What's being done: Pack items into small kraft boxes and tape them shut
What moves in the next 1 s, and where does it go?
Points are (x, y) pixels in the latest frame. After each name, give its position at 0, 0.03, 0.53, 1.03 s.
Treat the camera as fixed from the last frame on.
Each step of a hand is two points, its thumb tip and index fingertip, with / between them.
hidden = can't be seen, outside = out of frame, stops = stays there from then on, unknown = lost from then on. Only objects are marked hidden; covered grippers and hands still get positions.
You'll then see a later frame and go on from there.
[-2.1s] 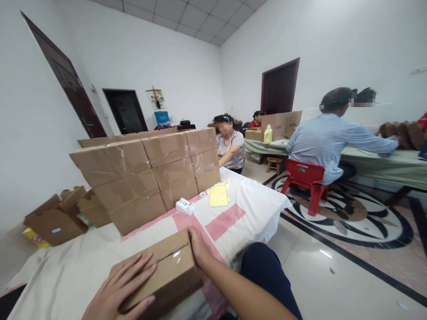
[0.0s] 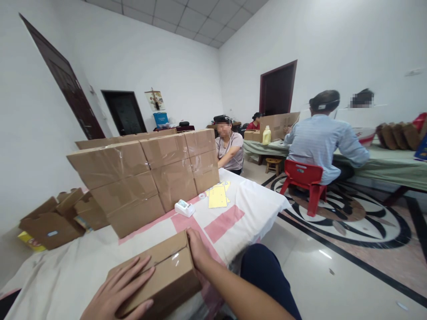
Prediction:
left hand: (144, 303)/(152, 270) (144, 302)/(152, 270) (146, 300)/(153, 268) (160, 302)/(166, 272)
right hand: (190, 228)/(183, 233) (190, 227)/(184, 233) (187, 228)/(179, 234) (193, 299)/(179, 263)

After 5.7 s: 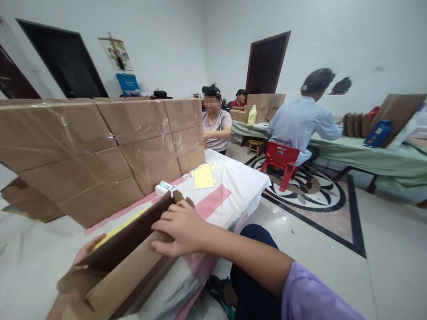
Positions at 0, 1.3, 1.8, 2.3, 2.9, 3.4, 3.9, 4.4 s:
small kraft box: (127, 262) (122, 273) (122, 276) (128, 276) (143, 262) (142, 257) stops
yellow packet: hidden (130, 257) (117, 271) (117, 271) hidden hidden hidden hidden
right hand: (148, 251)/(154, 230) (150, 266)/(159, 251) (168, 220)/(164, 204) (162, 228)/(157, 214) (167, 205)/(162, 195) (170, 184)/(172, 187) (167, 181)/(169, 186) (172, 174)/(174, 179)

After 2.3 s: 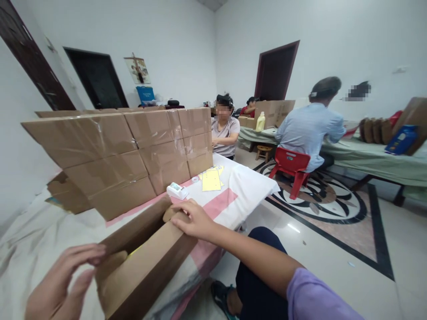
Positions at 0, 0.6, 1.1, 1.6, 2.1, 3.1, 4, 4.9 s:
small kraft box: (143, 260) (156, 252) (155, 246) (159, 245) (158, 247) (153, 245) stops
left hand: (98, 261)/(111, 249) (155, 267)/(147, 238) (154, 273)/(150, 235) (151, 276)/(149, 237) (153, 273)/(151, 237) (152, 276)/(148, 240) stops
right hand: (173, 222)/(169, 209) (177, 203)/(173, 193) (180, 185)/(181, 187) (177, 182)/(179, 187) (182, 176)/(184, 180) (180, 182)/(180, 182) (177, 187)/(179, 186) (182, 185)/(186, 180)

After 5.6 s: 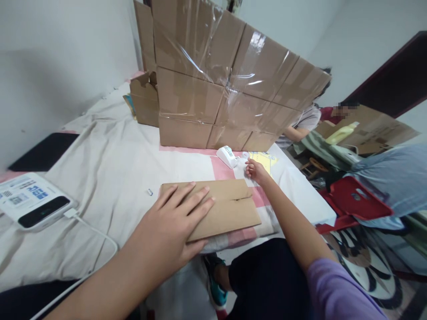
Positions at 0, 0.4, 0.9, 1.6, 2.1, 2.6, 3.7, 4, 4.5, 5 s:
small kraft box: (212, 209) (213, 208) (212, 208) (213, 208) (213, 208) (212, 213) (201, 196) (191, 202) (181, 209) (185, 208)
piece of clear tape: (243, 164) (239, 162) (236, 164) (235, 166) (235, 165) (235, 166) (237, 171) (240, 176) (216, 180) (221, 186)
left hand: (203, 233)/(214, 202) (201, 235)/(212, 201) (203, 235)/(212, 202) (203, 235)/(212, 199) (203, 237)/(213, 199) (210, 247)/(216, 201) (203, 228)/(203, 193) (197, 230)/(197, 196) stops
right hand: (247, 158)/(247, 163) (239, 159)/(242, 160) (241, 162)/(244, 163) (237, 167)/(239, 168) (236, 167)/(239, 168) (235, 167)/(241, 168) (236, 171)/(239, 171) (241, 176)/(243, 182) (216, 179)/(218, 188) (219, 189)/(240, 204)

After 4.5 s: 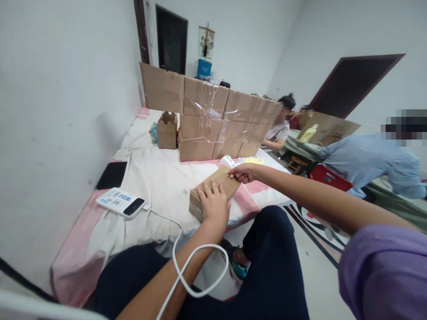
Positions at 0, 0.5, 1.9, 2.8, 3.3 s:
right hand: (228, 173)/(232, 177) (232, 178)/(246, 183) (238, 174)/(238, 175) (235, 181)/(234, 179) (232, 175)/(230, 175)

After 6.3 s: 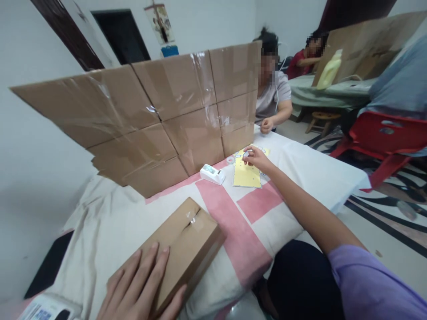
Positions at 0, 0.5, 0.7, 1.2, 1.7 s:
small kraft box: hidden (162, 271) (128, 311) (130, 315) (130, 315)
piece of clear tape: (246, 155) (202, 222) outside outside outside
right hand: (241, 159)/(246, 153) (200, 225)/(209, 221) (181, 318)/outside outside outside

